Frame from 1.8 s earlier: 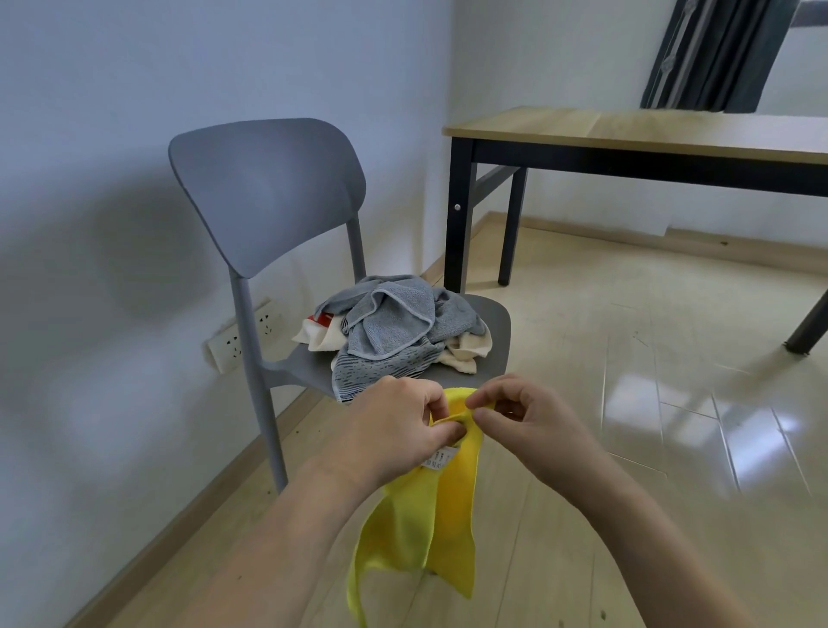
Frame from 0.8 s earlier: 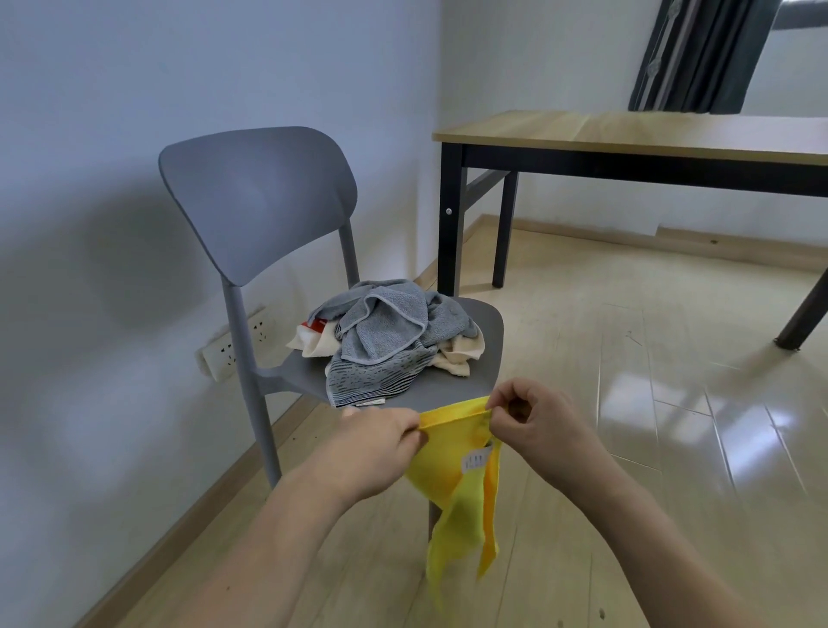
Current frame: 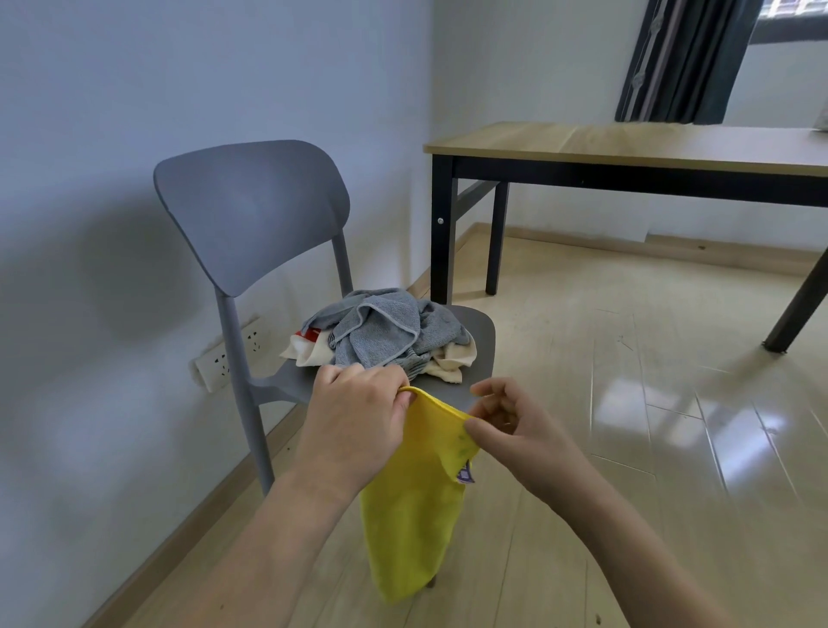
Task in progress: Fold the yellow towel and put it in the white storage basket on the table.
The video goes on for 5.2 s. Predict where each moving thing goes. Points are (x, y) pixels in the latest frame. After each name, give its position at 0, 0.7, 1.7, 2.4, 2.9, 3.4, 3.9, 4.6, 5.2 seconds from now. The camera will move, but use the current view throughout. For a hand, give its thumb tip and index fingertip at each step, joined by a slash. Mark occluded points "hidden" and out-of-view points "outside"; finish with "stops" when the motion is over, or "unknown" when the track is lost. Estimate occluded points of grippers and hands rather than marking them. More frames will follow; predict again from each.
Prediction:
yellow towel: (414, 489) (408, 502) (429, 510) (457, 440) (435, 185) (426, 388) (406, 413) (397, 412) (415, 451)
left hand: (407, 393)/(402, 399) (403, 400)/(399, 395) (405, 410)/(400, 406) (393, 320)/(378, 323) outside (374, 328)/(384, 327) (360, 362)/(373, 354) (370, 346)/(375, 343) (390, 427)/(392, 423)
right hand: (465, 422)/(467, 394) (472, 412)/(470, 423) (467, 419)/(486, 438) (514, 296)/(507, 306) (533, 6)/(534, 2) (502, 340)/(504, 349) (459, 361)/(463, 367) (445, 360)/(440, 358) (483, 393)/(472, 391)

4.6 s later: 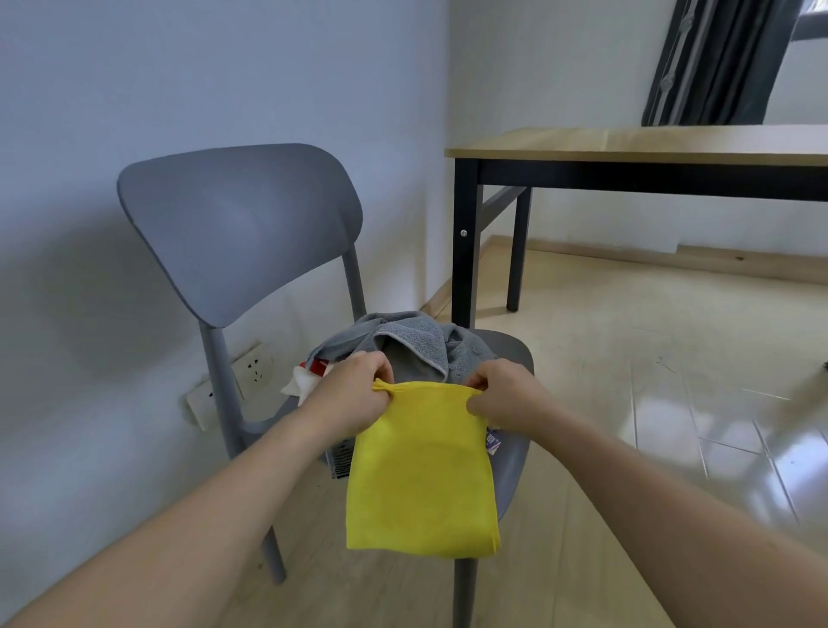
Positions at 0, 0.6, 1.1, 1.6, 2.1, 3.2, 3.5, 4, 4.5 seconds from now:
yellow towel: (422, 473) (462, 578) (466, 447) (452, 478) (454, 455) (460, 468) (478, 487) (490, 514) (485, 327)
left hand: (388, 386)/(394, 384) (426, 551)/(424, 526) (390, 400)/(387, 412) (408, 541)/(392, 546) (407, 419)/(393, 419) (393, 429)/(403, 403) (413, 407)/(407, 428) (405, 418)/(416, 433) (438, 269)/(442, 285)
right hand: (480, 404)/(473, 400) (559, 482)/(541, 477) (545, 382)/(553, 381) (528, 534)/(538, 524) (499, 419)/(504, 428) (514, 398)/(506, 401) (556, 383)/(539, 419) (538, 429)/(531, 449) (532, 274)/(520, 291)

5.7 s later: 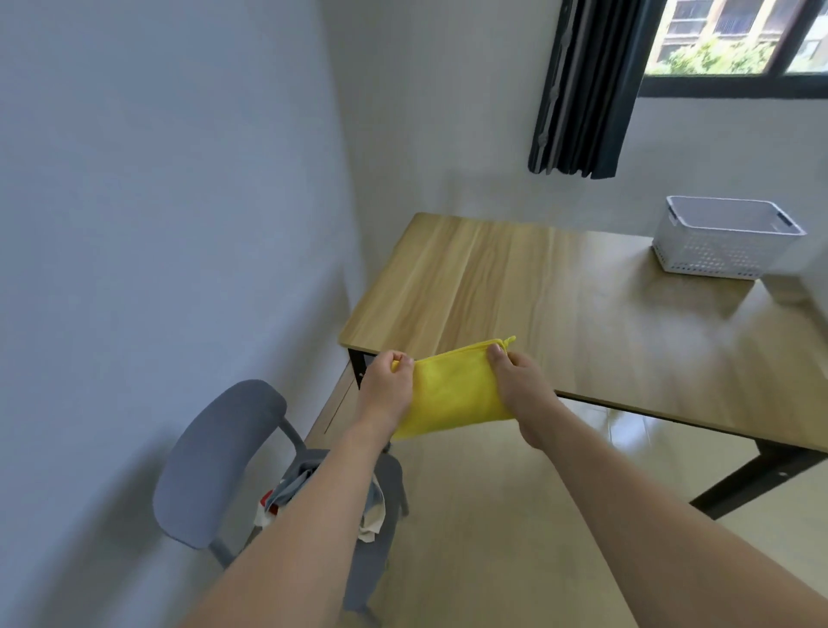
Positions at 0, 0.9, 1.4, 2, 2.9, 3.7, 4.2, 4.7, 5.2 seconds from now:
yellow towel: (452, 388) (735, 238) outside outside (788, 193) (749, 243) (755, 233) stops
left hand: (407, 352)/(413, 364) (671, 213)/(677, 216) (800, 224)/(807, 221) outside (758, 210)/(770, 201) (731, 247)/(727, 256) (737, 202)/(728, 209) (768, 182)/(746, 183) (784, 179)/(750, 176)
right hand: (496, 341)/(486, 354) (753, 205)/(726, 220) outside/(827, 203) outside (757, 186)/(761, 185) (728, 230)/(719, 236) (755, 198)/(744, 200) (800, 183)/(783, 181) (817, 183)/(797, 179)

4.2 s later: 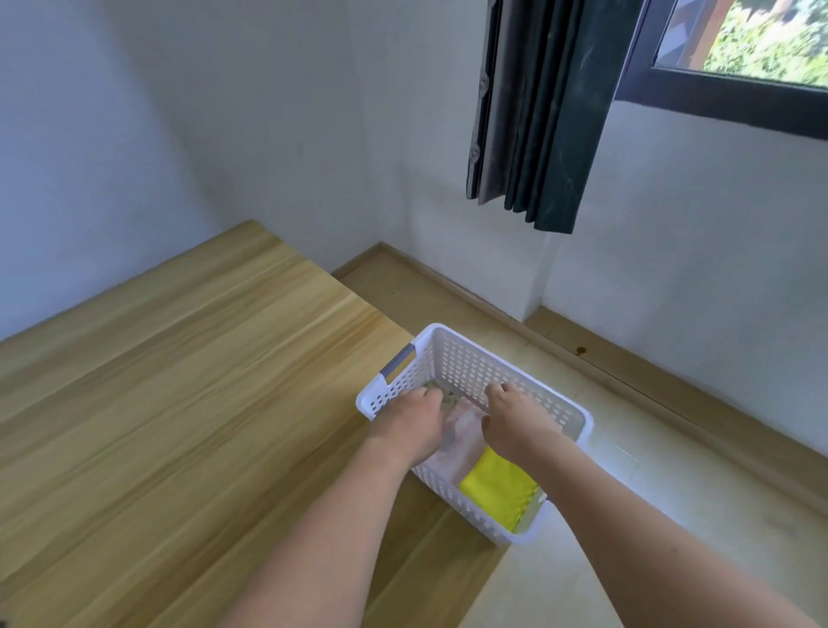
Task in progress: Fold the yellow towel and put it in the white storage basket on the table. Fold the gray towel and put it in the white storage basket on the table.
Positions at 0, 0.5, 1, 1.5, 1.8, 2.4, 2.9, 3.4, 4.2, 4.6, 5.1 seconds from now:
left hand: (436, 405)/(431, 407) (198, 448)/(217, 418) outside outside outside outside outside outside outside outside outside
right hand: (494, 410)/(491, 400) (279, 489)/(302, 451) outside/(8, 524) outside outside outside outside outside outside outside outside

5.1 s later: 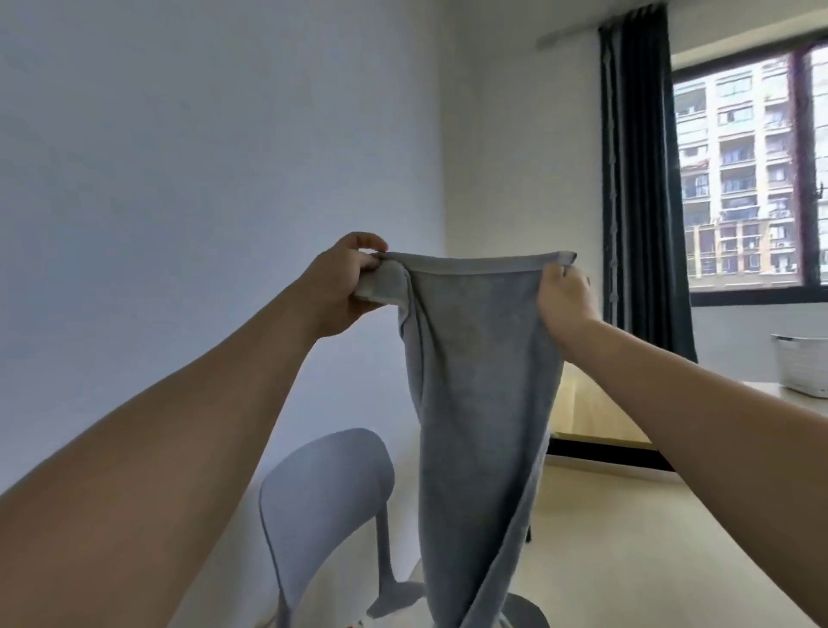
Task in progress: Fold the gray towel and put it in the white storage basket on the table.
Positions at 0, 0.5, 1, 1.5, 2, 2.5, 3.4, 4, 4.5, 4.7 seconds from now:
gray towel: (479, 427) (493, 381) (408, 357) (397, 352) (460, 354) (467, 324) (443, 393) (465, 538) outside outside
left hand: (374, 266)/(388, 247) (407, 160)/(428, 152) (399, 102)/(388, 123) (411, 99)/(391, 129) (378, 116)/(375, 126) outside (387, 188)/(405, 197) (427, 352)/(442, 348) outside outside
right hand: (556, 266)/(541, 276) (505, 160)/(490, 184) (478, 182)/(451, 177) (431, 123)/(432, 134) (518, 78)/(492, 60) outside (525, 192)/(517, 183) (533, 328)/(535, 333) outside outside

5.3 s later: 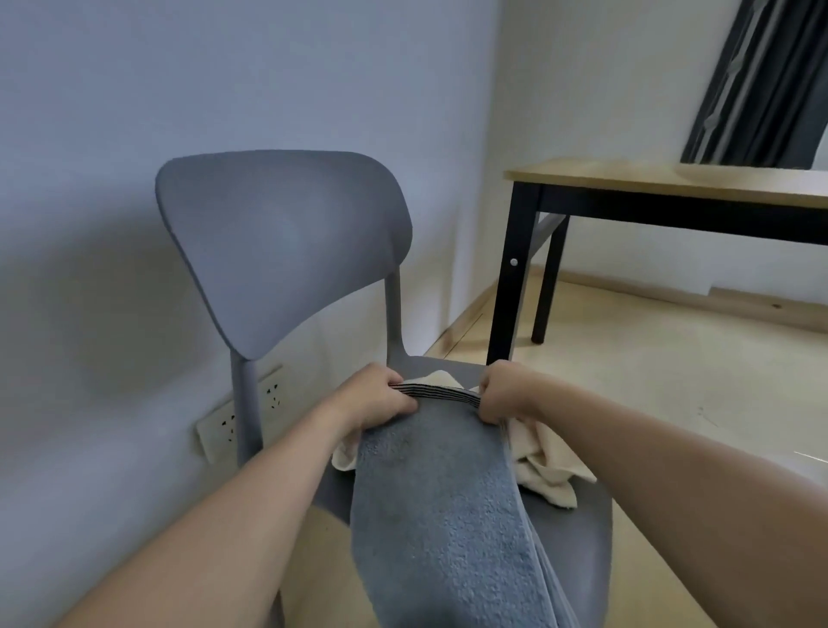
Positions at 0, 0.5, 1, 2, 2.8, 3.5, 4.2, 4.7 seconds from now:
gray towel: (446, 511) (465, 537) outside (524, 590) (483, 495) (488, 497) (547, 616) (557, 599)
left hand: (412, 406)/(410, 408) (436, 402)/(423, 398) outside/(548, 610) outside (426, 430)/(416, 434) (435, 449)/(437, 426) outside (504, 625)/(505, 580)
right hand: (493, 412)/(494, 409) (528, 400)/(495, 381) outside/(755, 502) outside (534, 431)/(524, 417) (545, 445)/(516, 405) outside outside/(603, 624)

